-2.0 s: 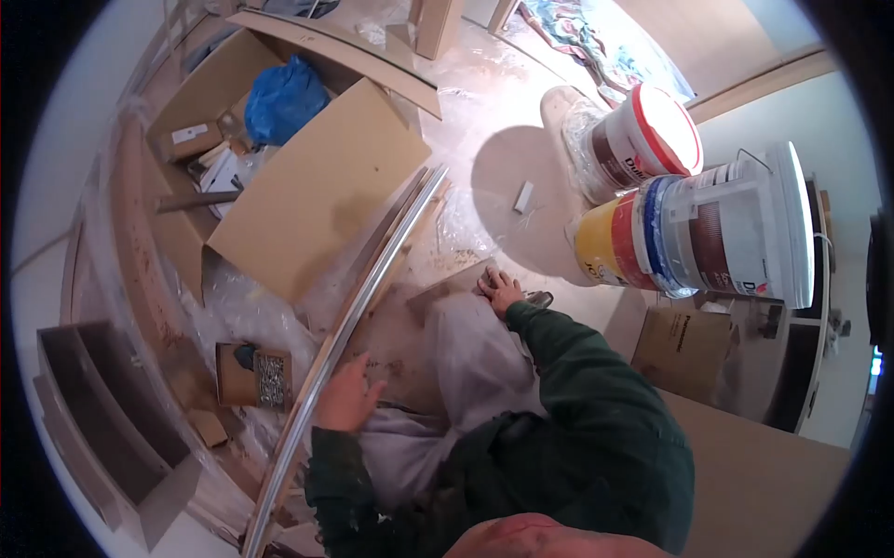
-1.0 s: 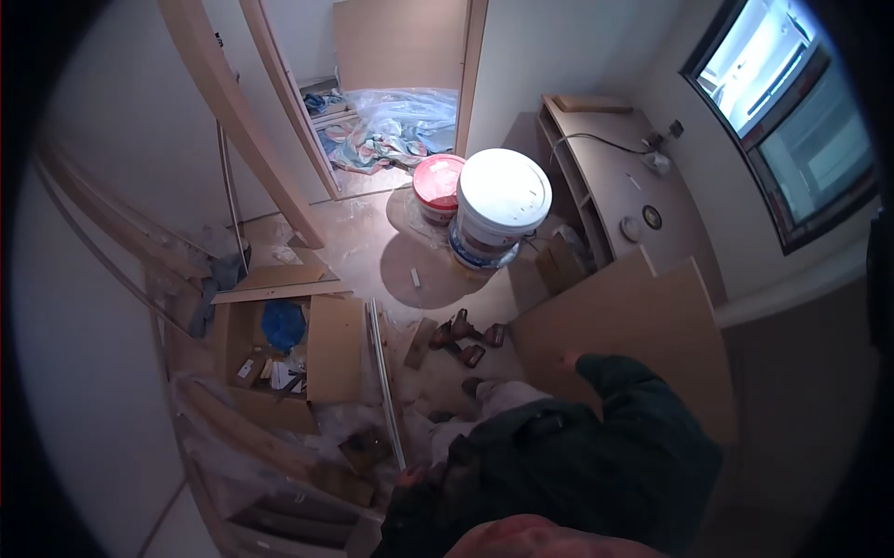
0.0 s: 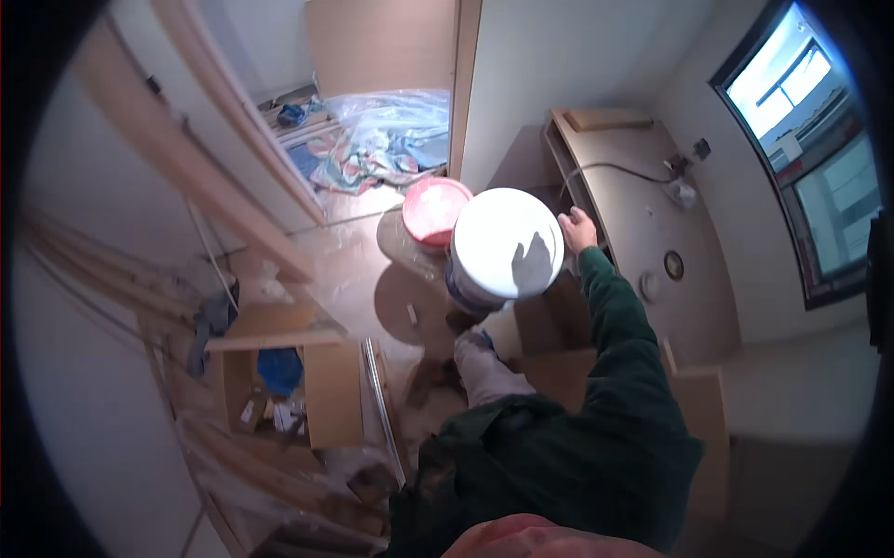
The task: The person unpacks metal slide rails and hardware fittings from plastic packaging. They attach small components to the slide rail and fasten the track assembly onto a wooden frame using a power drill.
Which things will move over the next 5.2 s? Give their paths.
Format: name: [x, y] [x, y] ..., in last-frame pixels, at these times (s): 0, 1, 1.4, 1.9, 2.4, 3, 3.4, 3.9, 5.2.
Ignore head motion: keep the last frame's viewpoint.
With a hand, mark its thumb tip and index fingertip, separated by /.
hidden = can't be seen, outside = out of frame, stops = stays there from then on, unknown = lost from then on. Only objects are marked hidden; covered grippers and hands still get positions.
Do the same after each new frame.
long narrow cardboard box: [609, 120] [616, 117] [543, 132] [339, 351] [355, 430] [369, 421] [403, 452] [419, 476] [316, 494]
long translucent plastic sleeve: hidden hidden hidden hidden [307, 395] [285, 360] [285, 373] [269, 464] [363, 262]
black slide rail with rollers: hidden hidden hidden hidden hidden [291, 368] [288, 376] [272, 465] [363, 265]
left hand: [430, 443]/[418, 438] [485, 356]/[472, 349] [444, 267]/[436, 249] [356, 376]/[327, 349] [382, 464]/[351, 435] [380, 465]/[363, 429] [420, 491]/[406, 466] [428, 521]/[405, 501] [295, 462]/[268, 458]
right hand: [559, 217]/[571, 210] [600, 126]/[613, 133] [529, 198]/[554, 165] [358, 332]/[341, 302] [291, 389]/[292, 386] [270, 352]/[265, 353] [235, 314]/[232, 337] [212, 438]/[221, 446] [342, 211]/[343, 213]

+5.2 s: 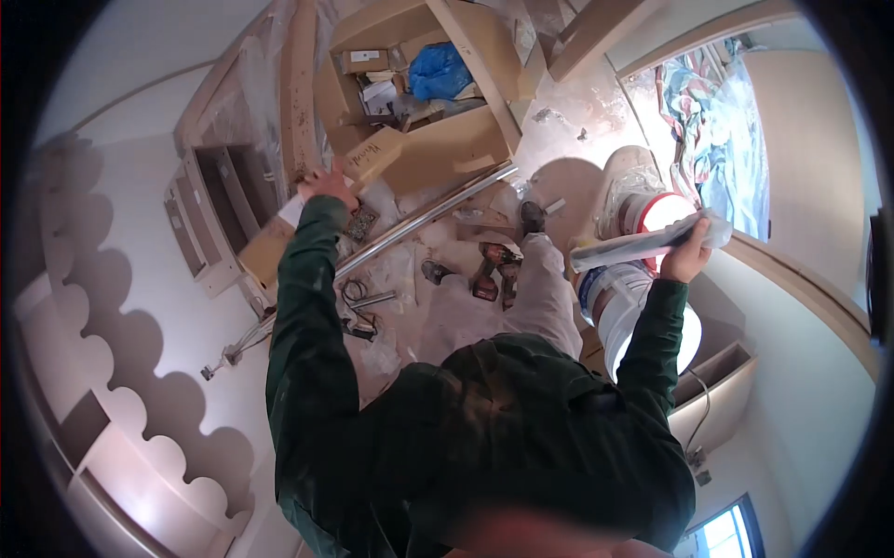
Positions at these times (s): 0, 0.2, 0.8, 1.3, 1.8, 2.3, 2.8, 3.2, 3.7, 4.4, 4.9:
long narrow cardboard box: [319, 198] [303, 161] [293, 122] [357, 164] [393, 214] [382, 132] [372, 86] stops
long translucent plastic sleeve: [648, 244] [662, 237] [628, 279] [572, 284] [562, 272] [548, 277] [466, 280] [406, 338] [407, 299] [455, 191] [475, 168]
black slide rail with rollers: [645, 244] [659, 238] [625, 282] [572, 286] [562, 274] [545, 278] [460, 283] [405, 340] [405, 301] [455, 191] [473, 169]
small clear bag of metal fittings: hidden hidden hidden hidden hidden hidden hidden hidden hidden [523, 188] [538, 169]
left hand: [357, 198]/[337, 157] [355, 140]/[347, 103] [339, 110]/[345, 78] [366, 200]/[337, 154] [385, 215]/[359, 183] [397, 179]/[365, 135] [440, 320]/[440, 299] [410, 356]/[406, 356] [403, 319]/[401, 319] [446, 195]/[446, 189] [472, 179]/[470, 169]
right hand: [706, 222]/[700, 212] [703, 214]/[699, 205] [645, 254]/[651, 246] [563, 292]/[567, 274] [547, 281]/[554, 264] [545, 271]/[547, 264] [519, 288]/[522, 285] [522, 347]/[535, 352] [534, 298]/[542, 296] [530, 195]/[528, 186] [537, 179]/[544, 176]

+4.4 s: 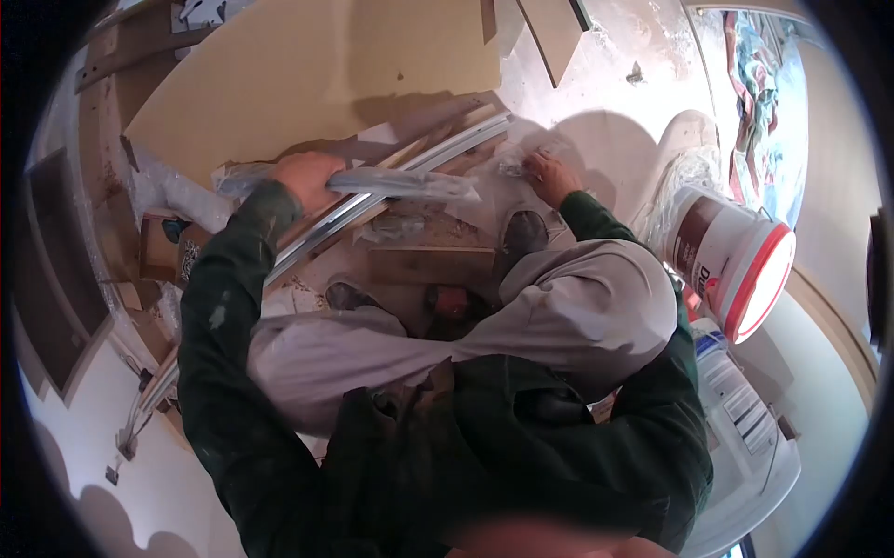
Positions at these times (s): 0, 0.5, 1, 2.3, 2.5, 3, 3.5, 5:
long translucent plastic sleeve: [356, 181] [411, 120] [424, 124] [431, 141] [423, 150] [425, 159] [441, 155] [431, 144]
black slide rail with rollers: [356, 181] [405, 121] [417, 127] [422, 144] [414, 153] [418, 161] [432, 156] [422, 146]
small clear bag of metal fittings: [513, 165] [569, 135] [583, 124] [591, 131] stops
clear packet of metal brackets: [567, 21] [567, 21] [567, 21] [567, 21] [563, 19] [580, 64] [602, 110] [582, 117]
tiny packet of dark hardware: [636, 74] [636, 74] [636, 74] [636, 74] [636, 74] [636, 74] [636, 74] [632, 99]
left hand: [335, 197]/[335, 180] [401, 153]/[395, 124] [414, 160]/[403, 134] [403, 174]/[398, 149] [390, 185]/[388, 160] [386, 194]/[387, 169] [395, 187]/[398, 163] [390, 182]/[385, 162]
right hand: [528, 180]/[525, 161] [561, 153]/[576, 147] [573, 142]/[585, 125] [583, 95]/[593, 74] [575, 47]/[579, 19] [597, 62]/[588, 65] [616, 118]/[616, 114] [633, 106]/[631, 104]

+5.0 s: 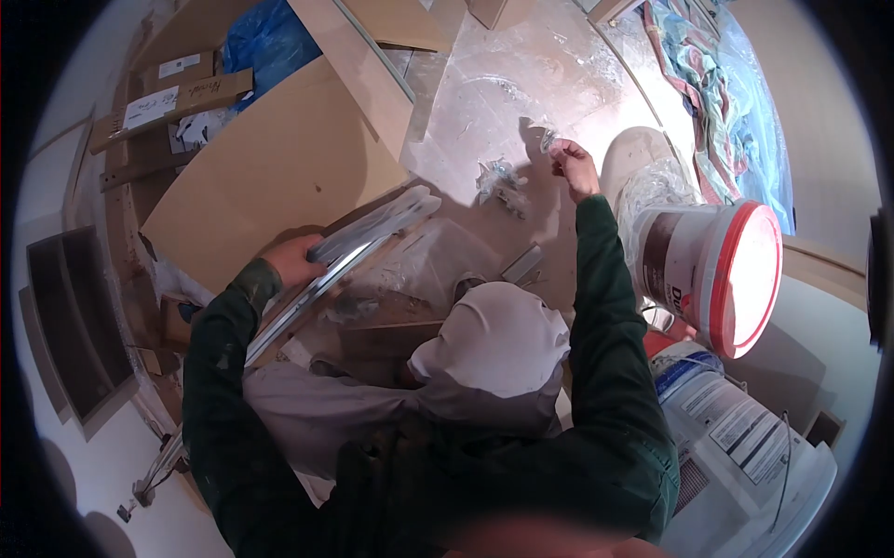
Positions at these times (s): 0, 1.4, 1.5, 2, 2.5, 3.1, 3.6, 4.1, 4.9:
long translucent plastic sleeve: [356, 234] [363, 231] [362, 231] [407, 178] [361, 162] [320, 165] [221, 222] [87, 294] [162, 272]
black slide rail with rollers: [349, 237] [363, 231] [362, 231] [407, 178] [369, 162] [327, 164] [241, 235] [99, 309] [172, 286]
left hand: [324, 270]/[324, 254] [344, 244]/[355, 226] [335, 245]/[346, 229] [298, 218]/[303, 203] [230, 171]/[235, 156] [160, 173]/[164, 159] [116, 192]/[118, 169] [40, 238]/[34, 216] [116, 221]/[108, 217]
right hand: [551, 148]/[550, 146] [447, 165]/[429, 174] [467, 157]/[448, 166] [543, 158]/[519, 158] [522, 164]/[501, 160] [505, 164]/[486, 161] [426, 246]/[419, 243] [50, 233]/[49, 223] [120, 198]/[129, 200]

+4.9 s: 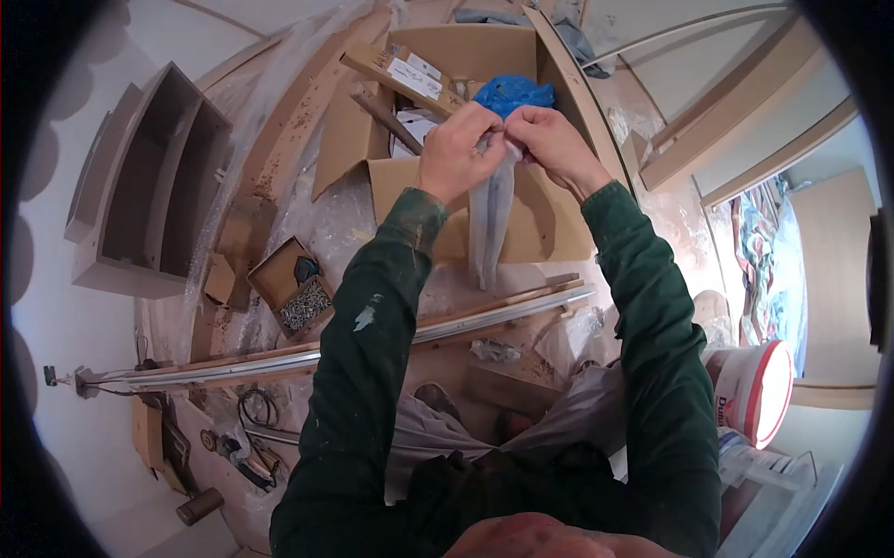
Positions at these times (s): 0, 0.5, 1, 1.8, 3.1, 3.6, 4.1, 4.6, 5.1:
long translucent plastic sleeve: [490, 206] [489, 216] [495, 233] [434, 214] [531, 188] [506, 199] [503, 203] [494, 202] [378, 209]
black slide rail with rollers: [489, 223] [488, 230] [484, 247] [435, 231] [520, 198] [499, 205] [500, 208] [508, 213] [643, 189]
left hand: [498, 136]/[496, 126] [499, 133]/[495, 126] [527, 156]/[525, 150] [403, 125]/[410, 123] [523, 184]/[514, 218] [507, 207]/[480, 218] [494, 229]/[480, 219] [462, 240]/[461, 227] [354, 245]/[345, 239]
right hand: [507, 127]/[509, 136] [507, 131]/[508, 138] [539, 137]/[531, 138] [488, 293]/[489, 270] [632, 145]/[624, 148] [593, 179]/[600, 198] [582, 189]/[573, 189] [631, 154]/[615, 150] [749, 165]/[729, 156]

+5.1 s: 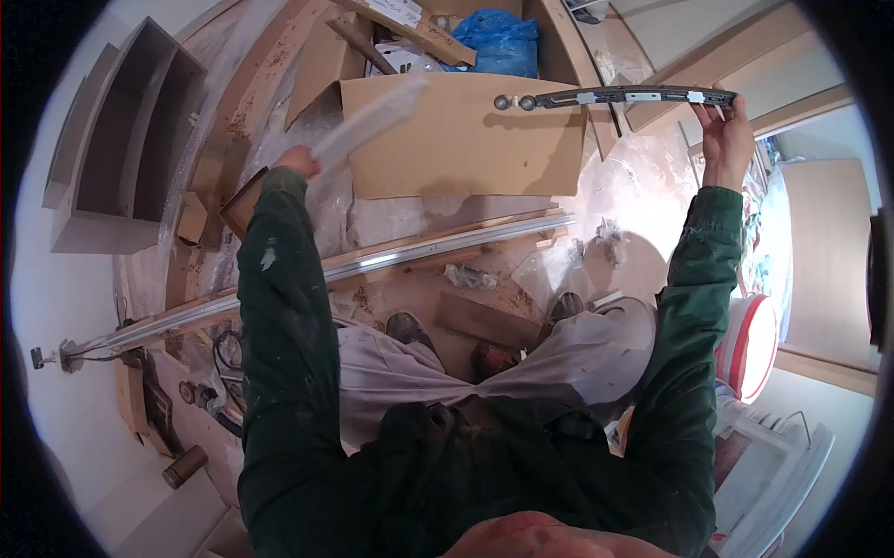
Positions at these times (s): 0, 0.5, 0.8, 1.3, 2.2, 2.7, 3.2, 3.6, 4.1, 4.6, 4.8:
long translucent plastic sleeve: [349, 134] [314, 83] [301, 66] [344, 40] [521, 97] [582, 128] [612, 135] [666, 132] [682, 295] hidden hidden
black slide rail with rollers: [622, 96] [567, 138] [492, 185] [471, 217] [436, 209] stops
small dark metal roller fitting: hidden hidden hidden hidden [535, 106] [591, 137] [475, 155] [467, 159] [473, 147] [460, 159] [455, 164]
left hand: [324, 170]/[316, 165] [321, 79]/[329, 85] [280, 34]/[302, 38] outside/[336, 18] [447, 106]/[505, 90] [435, 113]/[481, 91] [460, 135]/[479, 123] [442, 150]/[454, 139] [458, 108]/[469, 111] [473, 120]/[472, 128] [471, 172]/[467, 179]
right hand: [738, 98]/[717, 88] [670, 82]/[647, 84] [566, 128]/[559, 130] [535, 194]/[534, 187] [619, 77]/[611, 61] [732, 103]/[729, 78] [768, 97]/[768, 74] [809, 142]/[812, 130] [701, 276]/[711, 275] [500, 291]/[490, 271] [487, 286]/[483, 265]

